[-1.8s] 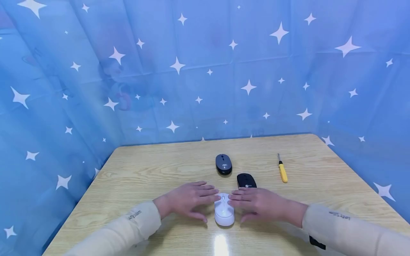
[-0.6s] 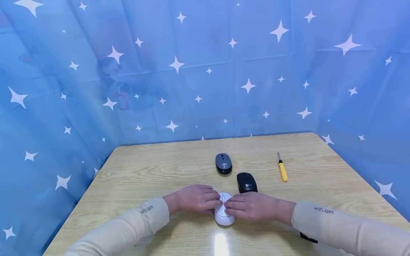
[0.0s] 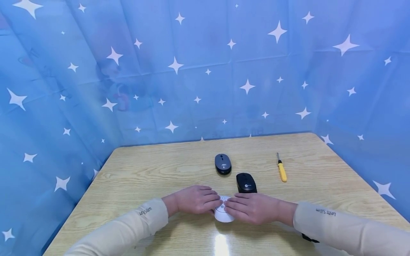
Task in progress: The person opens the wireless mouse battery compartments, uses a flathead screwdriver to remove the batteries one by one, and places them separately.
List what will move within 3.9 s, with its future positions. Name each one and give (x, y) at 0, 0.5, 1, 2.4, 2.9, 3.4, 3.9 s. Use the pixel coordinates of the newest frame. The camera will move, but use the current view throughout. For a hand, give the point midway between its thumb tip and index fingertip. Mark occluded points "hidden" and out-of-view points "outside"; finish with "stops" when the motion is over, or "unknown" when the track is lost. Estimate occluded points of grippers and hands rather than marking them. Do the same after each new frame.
white wireless mouse: (224, 208) (225, 205) (224, 194) (221, 198) (221, 200) stops
left hand: (224, 208) (225, 204) (224, 191) (224, 193) (224, 194) stops
right hand: (236, 213) (238, 202) (234, 189) (234, 187) (233, 187) (227, 188) (227, 191)

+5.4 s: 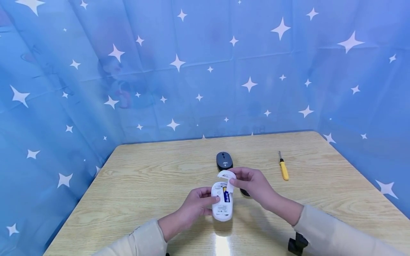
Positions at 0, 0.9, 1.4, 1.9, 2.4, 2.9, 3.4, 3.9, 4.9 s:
white battery cover: (229, 177) (248, 196) (250, 208) (252, 212) stops
right hand: (234, 177) (253, 197) (255, 210) (257, 214) (258, 213) (259, 213) (259, 214) (261, 208) (285, 164)

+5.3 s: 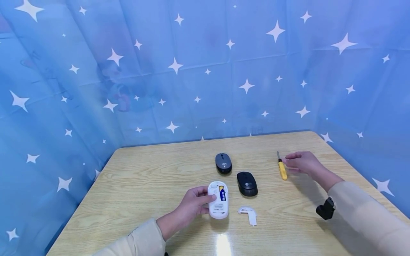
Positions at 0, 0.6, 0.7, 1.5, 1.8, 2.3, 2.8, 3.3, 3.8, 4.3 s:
yellow-handled screwdriver: (281, 166) (282, 166) (282, 166) (280, 165) (280, 166) (279, 160) (268, 155) (257, 157) (250, 162) (239, 165)
right hand: (290, 160) (289, 166) (289, 167) (286, 170) (287, 170) (284, 161) (277, 156) (269, 154) (258, 154) (245, 154)

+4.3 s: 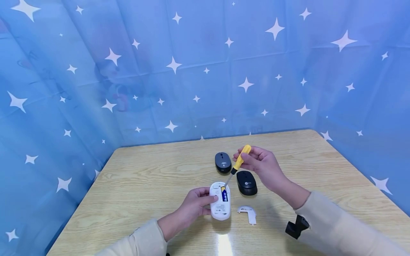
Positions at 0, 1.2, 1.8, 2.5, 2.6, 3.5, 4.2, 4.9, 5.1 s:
yellow-handled screwdriver: (238, 165) (227, 177) (229, 168) (229, 170) (230, 170) (230, 174) (230, 176) (233, 168) (233, 167)
blue and yellow battery: (224, 194) (225, 196) (226, 199) (227, 201) (227, 200) (228, 201) (229, 202) (228, 199) (227, 199)
right hand: (244, 154) (228, 173) (232, 156) (232, 157) (232, 158) (233, 162) (233, 166) (237, 155) (237, 154)

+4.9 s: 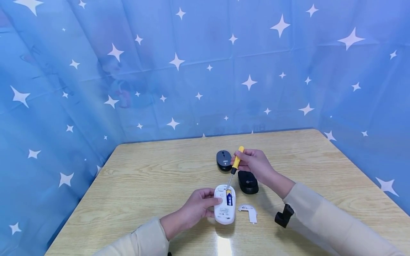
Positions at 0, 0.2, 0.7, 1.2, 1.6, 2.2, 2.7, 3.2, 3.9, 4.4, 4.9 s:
yellow-handled screwdriver: (235, 167) (235, 165) (233, 168) (234, 169) (234, 170) (234, 165) (243, 152) (255, 155) (271, 164) (275, 172) (276, 176)
right hand: (240, 154) (239, 153) (236, 156) (238, 156) (239, 158) (241, 150) (249, 140) (262, 139) (276, 148) (280, 157) (279, 163)

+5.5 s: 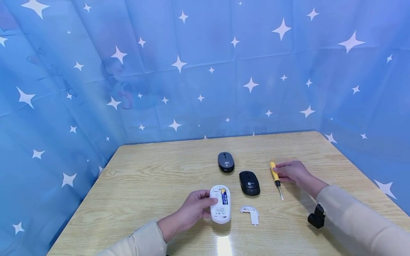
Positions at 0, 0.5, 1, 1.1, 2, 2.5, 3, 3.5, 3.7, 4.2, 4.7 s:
blue and yellow battery: (224, 196) (224, 196) (225, 196) (225, 196) (224, 195) (225, 196) (227, 198) (227, 199) (227, 200) (226, 199) (232, 185)
right hand: (280, 169) (280, 170) (279, 171) (279, 171) (267, 167) (247, 178) (234, 189) (231, 195) (230, 196) (231, 193) (236, 179)

